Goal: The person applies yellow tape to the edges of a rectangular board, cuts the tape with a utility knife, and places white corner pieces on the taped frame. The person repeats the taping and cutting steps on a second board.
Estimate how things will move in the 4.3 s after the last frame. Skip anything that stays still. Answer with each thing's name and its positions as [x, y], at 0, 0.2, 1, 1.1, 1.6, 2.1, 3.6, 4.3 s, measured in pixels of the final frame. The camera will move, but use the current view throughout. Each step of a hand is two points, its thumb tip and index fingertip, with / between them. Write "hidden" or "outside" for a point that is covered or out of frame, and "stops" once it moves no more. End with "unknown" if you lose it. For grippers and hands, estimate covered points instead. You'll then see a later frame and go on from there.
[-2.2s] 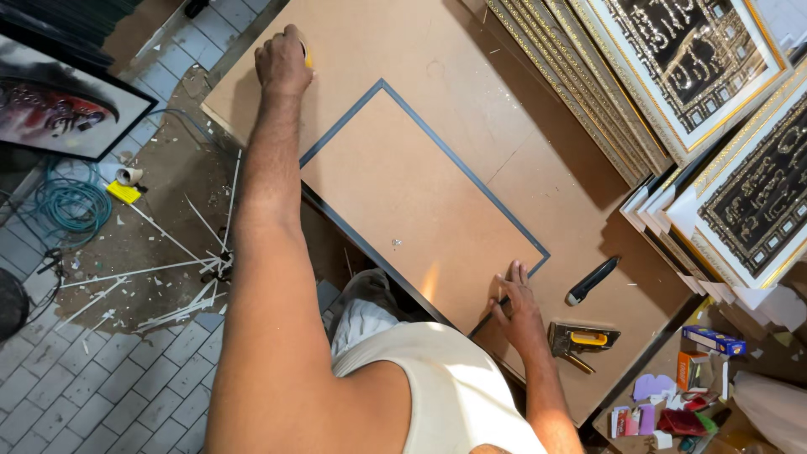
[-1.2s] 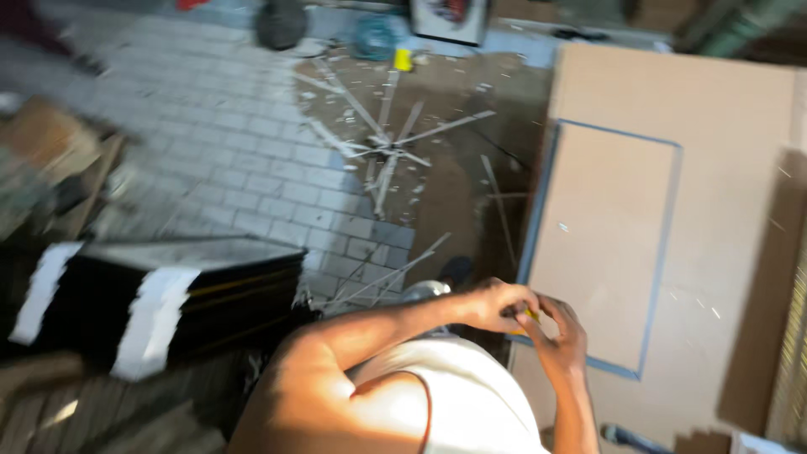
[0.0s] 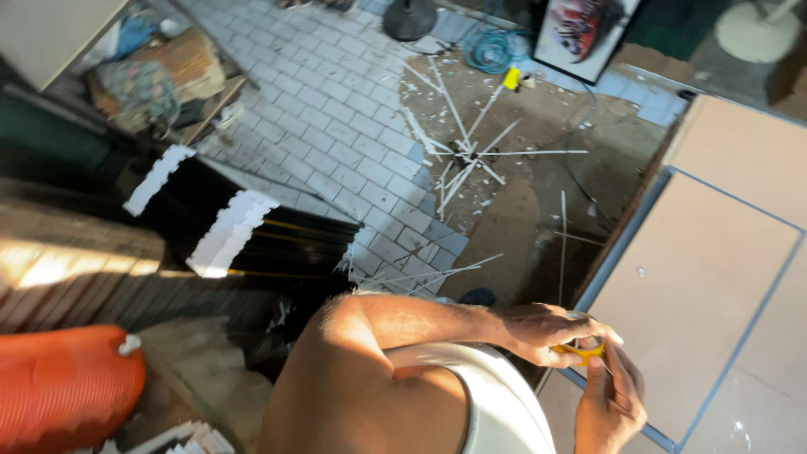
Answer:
yellow tape roll: [581, 349] [569, 341] [580, 384] [590, 401] [614, 452] outside outside [606, 453]
left hand: [576, 366]/[616, 339] [566, 359]/[604, 330] [567, 427]/[620, 407] [576, 440]/[628, 423] outside outside outside outside
right hand: [595, 360]/[608, 345] [583, 353]/[591, 346] [582, 417]/[595, 418] [589, 432]/[606, 438] outside outside outside outside

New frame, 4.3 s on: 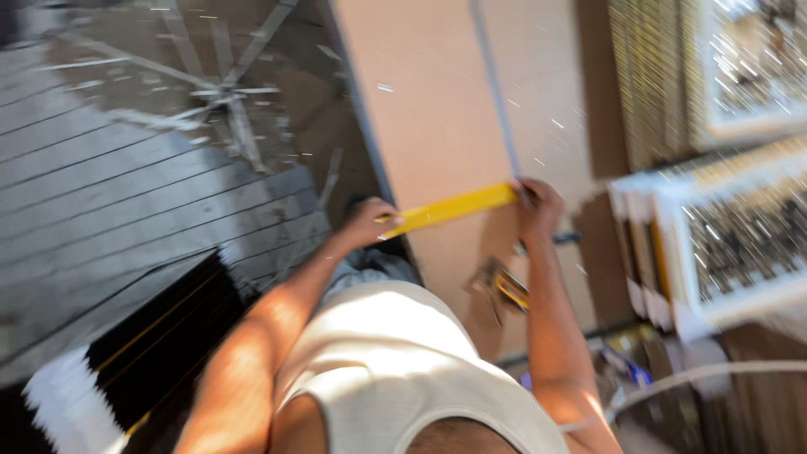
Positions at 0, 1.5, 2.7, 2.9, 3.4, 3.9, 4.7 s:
yellow tape roll: [388, 227] [363, 250] [348, 232] [347, 227] [367, 189] [371, 203] [381, 217]
black utility knife: [560, 240] [519, 257] [407, 261] [433, 212] [446, 131] stops
left hand: [410, 219]/[403, 214] [387, 241]/[380, 245] [358, 221]/[359, 219] [357, 220]/[355, 214] [401, 226]/[391, 191] [395, 237]/[390, 211] [397, 247]/[400, 221]
right hand: [513, 178]/[518, 177] [529, 242]/[559, 245] [375, 272]/[386, 270] [392, 220]/[407, 216] [408, 222]/[389, 206] [492, 205]/[470, 190] [454, 231]/[440, 212]

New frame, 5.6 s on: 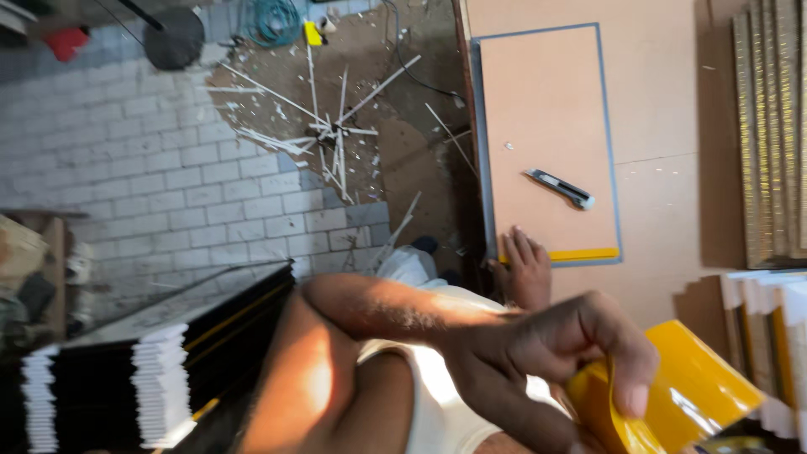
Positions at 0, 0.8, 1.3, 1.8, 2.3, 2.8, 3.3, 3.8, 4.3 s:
yellow tape roll: [618, 406] outside [401, 10] [398, 50] outside outside outside outside outside
left hand: [569, 445]/[629, 385] outside [400, 16]/[418, 14] [387, 48]/[433, 40] outside outside stops
right hand: [492, 261]/[507, 234] [460, 143]/[476, 116] [411, 75]/[437, 85] [414, 83]/[415, 86] [462, 192]/[461, 199] [472, 199]/[474, 205] [474, 200]/[474, 206] [432, 42]/[462, 43] [411, 107]/[454, 113]

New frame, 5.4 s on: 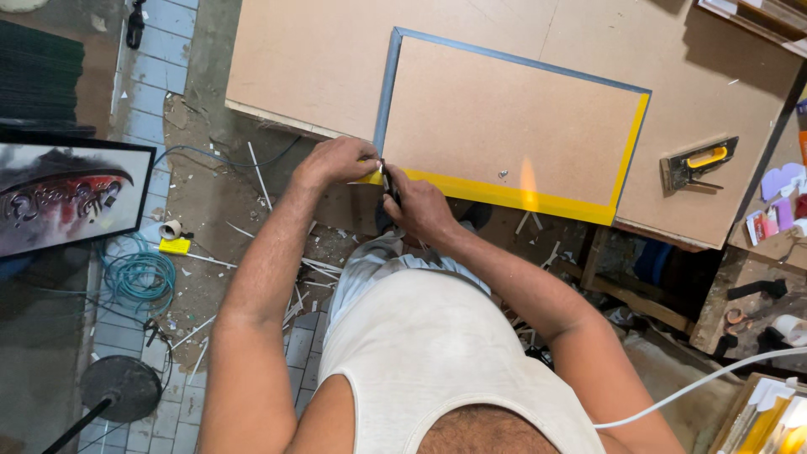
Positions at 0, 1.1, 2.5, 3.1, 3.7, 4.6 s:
yellow tape roll: [363, 175] [383, 142] [402, 166] [401, 150] [538, 147] [394, 156]
black utility knife: [391, 185] [496, 89] stops
grey-edged frame with board backing: [509, 130] [509, 130] [506, 139] [500, 137] [522, 106] [522, 106]
left hand: [378, 166]/[375, 161] [407, 188]/[405, 149] [408, 198]/[417, 169] [408, 185]/[415, 149] [553, 142]/[539, 121] [402, 150]/[399, 149]
right hand: [386, 199]/[391, 164] [424, 192]/[418, 168] [428, 198]/[423, 180] [653, 231]/[656, 210] [573, 133]/[573, 106] outside

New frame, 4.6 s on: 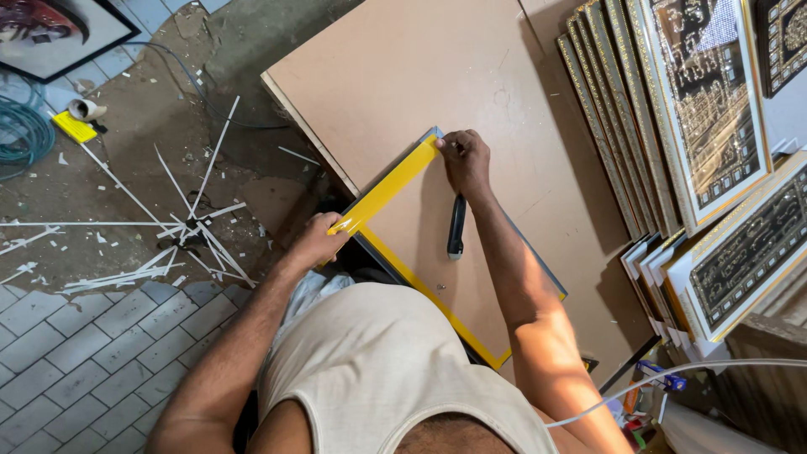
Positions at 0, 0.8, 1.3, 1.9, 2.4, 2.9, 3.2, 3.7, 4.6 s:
yellow tape roll: [338, 231] [335, 226] [340, 226] [338, 223] [338, 223] [323, 223] [316, 221] [337, 219] [454, 250]
black utility knife: [456, 227] [456, 227] [456, 227] [375, 238] [372, 239] [425, 234] [446, 239] stops
grey-edged frame with board backing: [454, 252] [454, 252] [454, 252] [454, 252] [454, 252] [454, 252] [454, 252] [451, 262] [420, 254]
left hand: [347, 231]/[345, 228] [351, 222]/[344, 226] [354, 226]/[345, 229] [357, 219]/[348, 219] [353, 222]/[347, 220] [332, 225]/[321, 217] [341, 223]/[323, 207] [362, 226]/[340, 207] [464, 259]/[463, 251]
right hand: [434, 137]/[442, 140] [437, 138]/[451, 129] [373, 219]/[401, 178] [375, 252]/[372, 224] [371, 256]/[366, 223] [418, 243]/[426, 223] [421, 233]/[418, 213] [435, 164]/[425, 153] [477, 264]/[490, 253]

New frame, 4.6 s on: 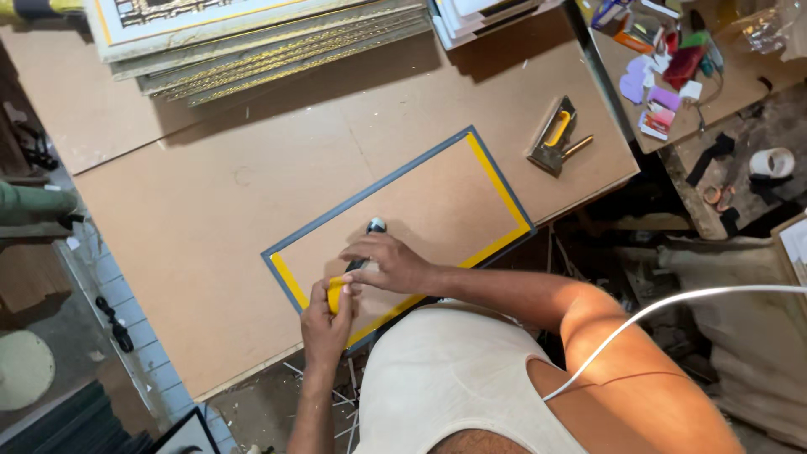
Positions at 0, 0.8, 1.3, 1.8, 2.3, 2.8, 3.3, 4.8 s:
yellow tape roll: [337, 295] [352, 196] [360, 185] [362, 188] [346, 196] [233, 251] [243, 252] [234, 258]
black utility knife: [366, 245] [366, 245] [366, 245] [366, 245] [366, 245] [366, 245] [366, 245] [326, 251]
grey-edged frame with board backing: [397, 240] [397, 240] [397, 240] [397, 240] [400, 239] [402, 233] [400, 233] [351, 246]
left hand: [347, 287]/[343, 281] [372, 194]/[355, 189] [369, 186]/[359, 180] [371, 192]/[362, 186] [352, 201]/[346, 194] [251, 254]/[243, 259] [252, 257]/[248, 256] [241, 264]/[237, 257]
right hand: [351, 280]/[346, 259] [508, 117]/[511, 120] [498, 103]/[504, 106] [436, 187]/[437, 138] [435, 174]/[468, 122] [409, 177]/[439, 128] [404, 178]/[435, 130] [305, 270]/[309, 255]

